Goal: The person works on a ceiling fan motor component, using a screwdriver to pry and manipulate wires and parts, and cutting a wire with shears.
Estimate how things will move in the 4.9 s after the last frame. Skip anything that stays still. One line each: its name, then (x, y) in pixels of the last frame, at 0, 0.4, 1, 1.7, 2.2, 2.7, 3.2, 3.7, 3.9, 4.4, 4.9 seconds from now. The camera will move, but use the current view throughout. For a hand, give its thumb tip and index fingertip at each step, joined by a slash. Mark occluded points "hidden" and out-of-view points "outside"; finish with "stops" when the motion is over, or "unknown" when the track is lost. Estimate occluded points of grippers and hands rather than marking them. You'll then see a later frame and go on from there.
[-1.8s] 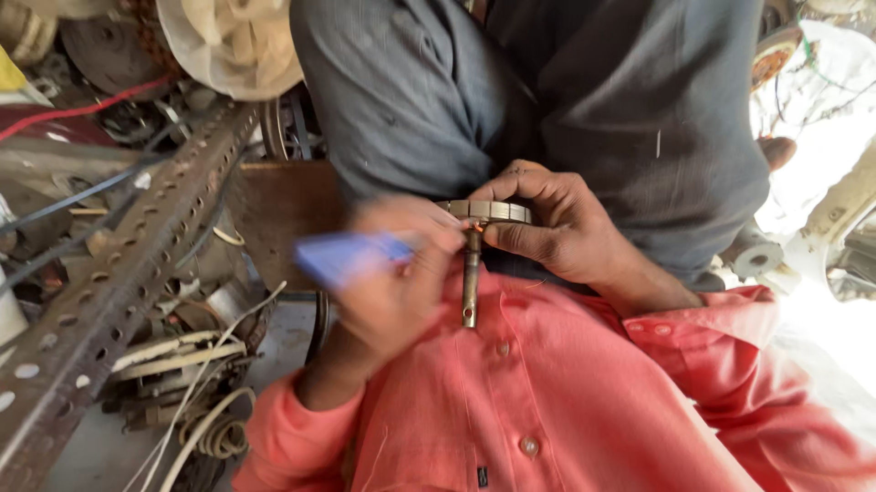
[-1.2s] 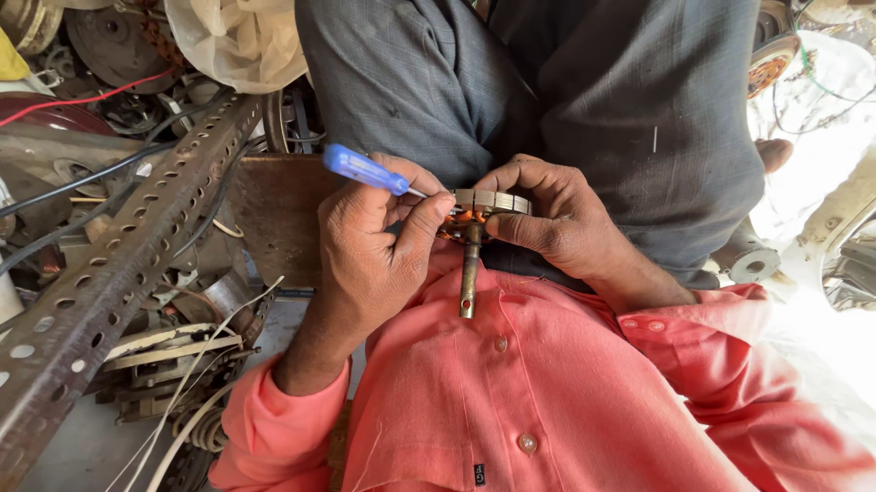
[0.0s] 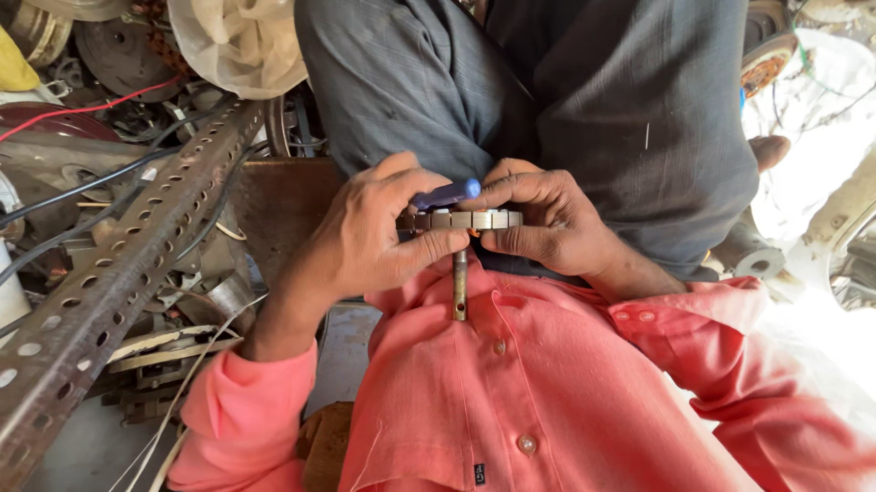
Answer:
ceiling fan stator with copper coils and shaft: (461, 221) (466, 216) (466, 234) (443, 240) (442, 224) (446, 228) (451, 216) (447, 202) (448, 197) (452, 195) (459, 192)
blue-handled screwdriver: (424, 202) (451, 194) (448, 221) (411, 215) (427, 196) (430, 216) (440, 197) (448, 180) (441, 167) (417, 252) (469, 239)
left hand: (449, 229)/(446, 193) (457, 231)/(430, 211) (462, 241)/(439, 225) (423, 240)/(412, 236) (421, 220)/(405, 220) (431, 258)/(424, 227) (432, 231)/(428, 202) (450, 218)/(422, 189) (435, 209)/(412, 174) (396, 263)/(404, 232) (428, 311)/(428, 265)
right hand: (487, 245)/(469, 210) (483, 237)/(470, 208) (488, 239)/(476, 198) (464, 260)/(438, 172) (447, 241)/(429, 171) (488, 247)/(472, 178) (472, 233)/(458, 215) (460, 223)/(453, 203) (463, 216)/(450, 190) (476, 202)/(464, 180) (485, 192)/(474, 174)

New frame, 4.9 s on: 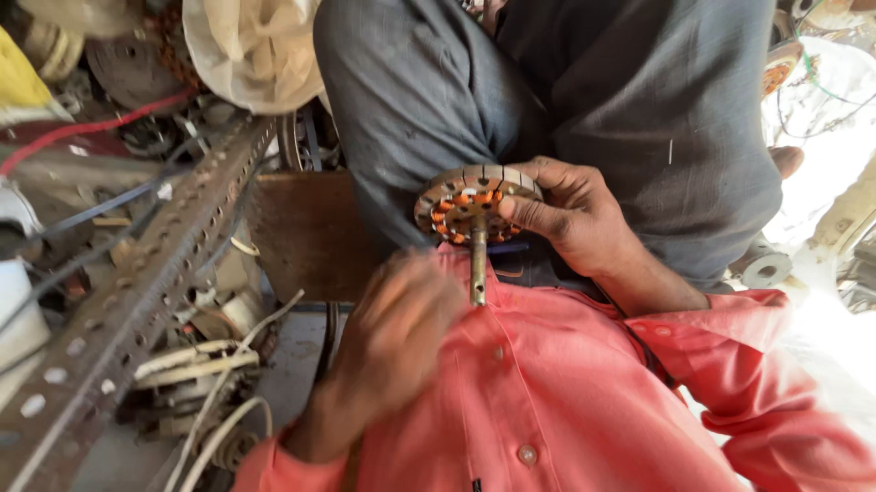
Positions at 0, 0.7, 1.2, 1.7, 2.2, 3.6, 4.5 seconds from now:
small white insulation paper piece: hidden (458, 243) (462, 208) (478, 214) (477, 228) hidden hidden
left hand: (450, 322)/(450, 276) (440, 247)/(442, 234) (455, 218)/(468, 206) (475, 229)/(476, 216) (455, 243)/(473, 228) (491, 233)/(486, 222) (474, 218)/(464, 200)
right hand: (504, 203)/(493, 184) (503, 226)/(484, 201) (499, 226)/(481, 194) (493, 226)/(481, 199) (489, 233)/(480, 212) stops

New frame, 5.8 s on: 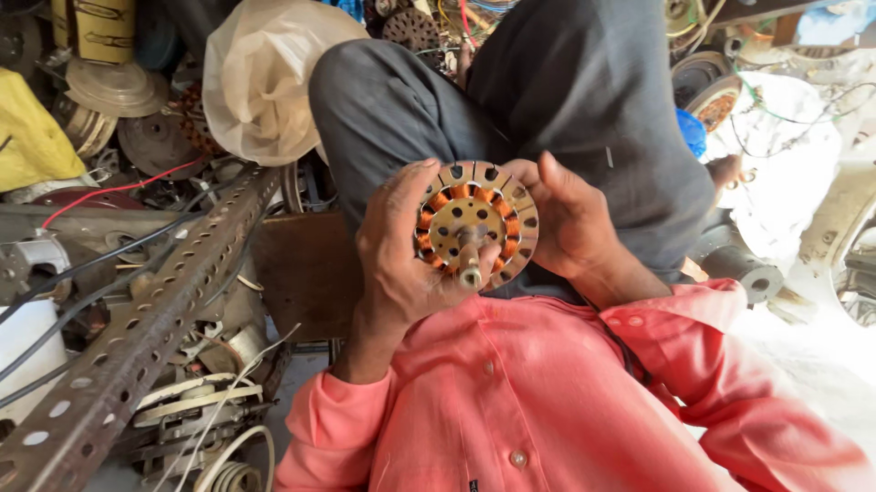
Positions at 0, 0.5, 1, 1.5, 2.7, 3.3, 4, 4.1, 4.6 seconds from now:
ceiling fan stator with copper coils and shaft: (472, 225) (547, 200) (547, 206) (551, 206) (568, 196) (562, 202) (564, 192) (561, 187) (557, 188)
blue-handled screwdriver: hidden hidden hidden hidden (491, 284) (495, 279) (388, 352) (411, 316) (521, 253)
left hand: (497, 236)/(431, 160) (499, 221)/(459, 169) (553, 226)/(582, 203) (510, 259)/(504, 250) (498, 287)/(503, 272) (503, 280)/(512, 266) (388, 321)/(409, 331) (451, 283)/(450, 287) (566, 227)/(558, 224)
right hand: (538, 161)/(490, 177) (602, 123)/(506, 121) (596, 131)/(519, 134) (614, 124)/(513, 114) (630, 117)/(529, 103) (623, 121)/(518, 113) (629, 117)/(526, 104) stops

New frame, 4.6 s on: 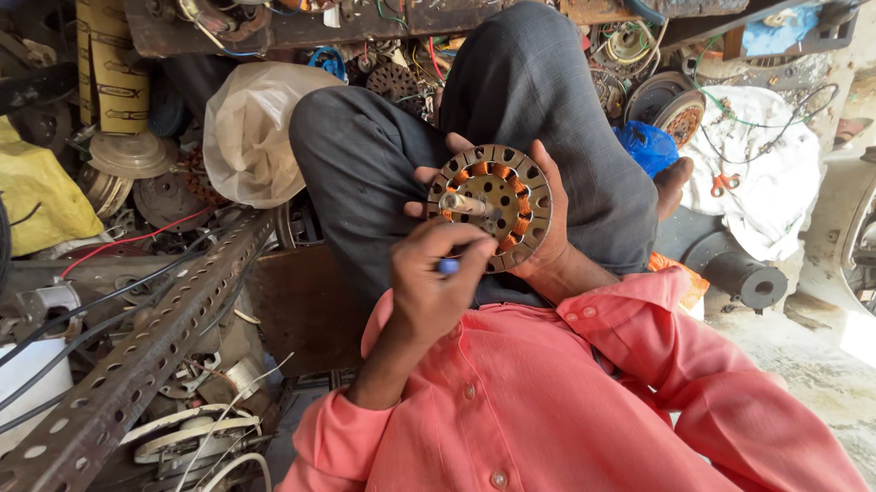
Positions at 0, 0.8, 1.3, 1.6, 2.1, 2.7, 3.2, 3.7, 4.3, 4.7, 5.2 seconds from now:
ceiling fan stator with copper coils and shaft: (489, 206) (495, 217) (509, 226) (524, 245) (576, 241) (560, 255) (548, 263) (561, 267) (569, 271) (578, 274) (587, 258)
blue-handled screwdriver: (452, 264) (338, 309) (437, 322) (471, 317) (580, 200) (587, 231) (454, 196) (429, 261) (406, 278) stops
left hand: (488, 237)/(481, 235) (380, 266)/(373, 261) (475, 291)/(440, 255) (475, 308)/(508, 270) (604, 237)/(636, 221) (599, 261)/(616, 244) (488, 214)/(479, 176) (433, 274)/(428, 249) (572, 246)/(583, 210) (580, 258)/(591, 230) (563, 247)/(590, 246)
right hand: (541, 139)/(450, 134) (537, 138)/(439, 143) (561, 153)/(457, 144) (576, 186)/(478, 193) (569, 282)/(564, 273) (558, 222)/(566, 208) (610, 270)/(627, 234) (606, 262)/(580, 240) (620, 285)/(587, 255) (611, 311)/(591, 262) (595, 306)/(604, 268)

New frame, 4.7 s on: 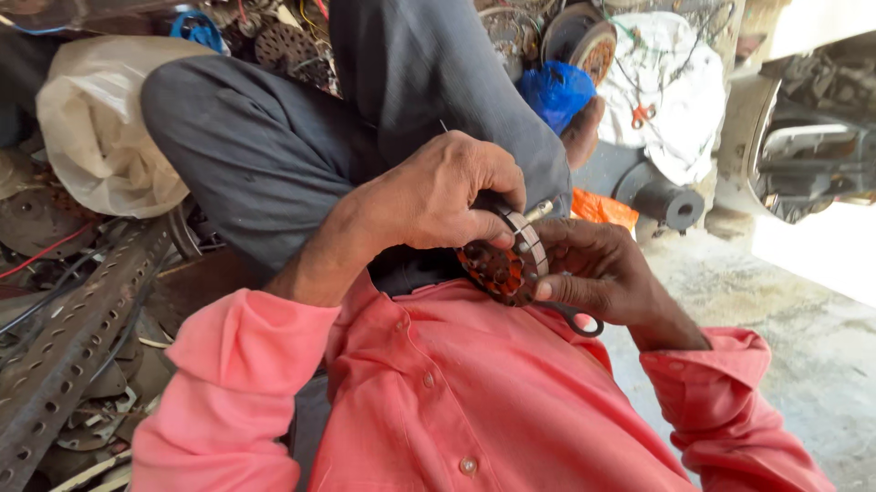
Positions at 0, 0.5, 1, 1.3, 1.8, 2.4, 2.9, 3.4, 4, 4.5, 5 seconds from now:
ceiling fan stator with copper coils and shaft: (504, 256) (509, 239) (505, 242) (496, 242) (505, 260) (510, 225) (487, 225) (499, 218) (493, 228) (490, 265) (496, 283)
left hand: (502, 239)/(509, 206) (482, 232)/(506, 229) (485, 223)/(505, 233) (422, 218)/(422, 210) (491, 264)/(508, 250) (464, 370)/(474, 366) (483, 233)/(479, 204) (499, 253)/(504, 240) (496, 260)/(498, 251) stops
right hand: (543, 289)/(516, 237) (526, 286)/(530, 243) (525, 282)/(524, 238) (555, 265)/(537, 254) (546, 255)/(539, 247) (515, 332)/(508, 291) (530, 209)/(528, 202) (544, 210)/(520, 140) (547, 212)/(525, 168) (543, 282)/(501, 192) (537, 309)/(486, 225)

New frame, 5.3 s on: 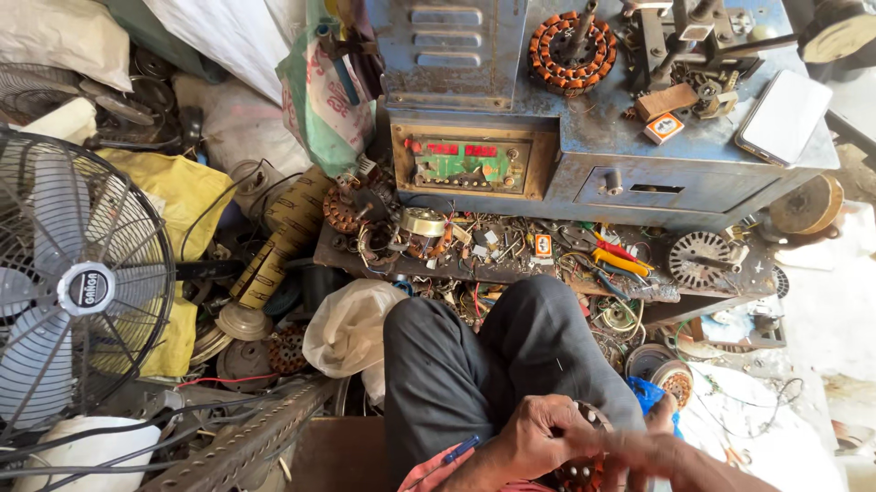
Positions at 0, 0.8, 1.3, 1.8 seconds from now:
ceiling fan stator with copper coils and shaft: (586, 451) (595, 451) (607, 446) (596, 442)
left hand: (596, 449)/(594, 438) (595, 447)/(599, 434) (594, 432)/(594, 421) (580, 432)/(582, 398)
right hand: outside/(593, 428) (620, 464)/(605, 386) (637, 432)/(630, 420) (690, 204)/(754, 139)

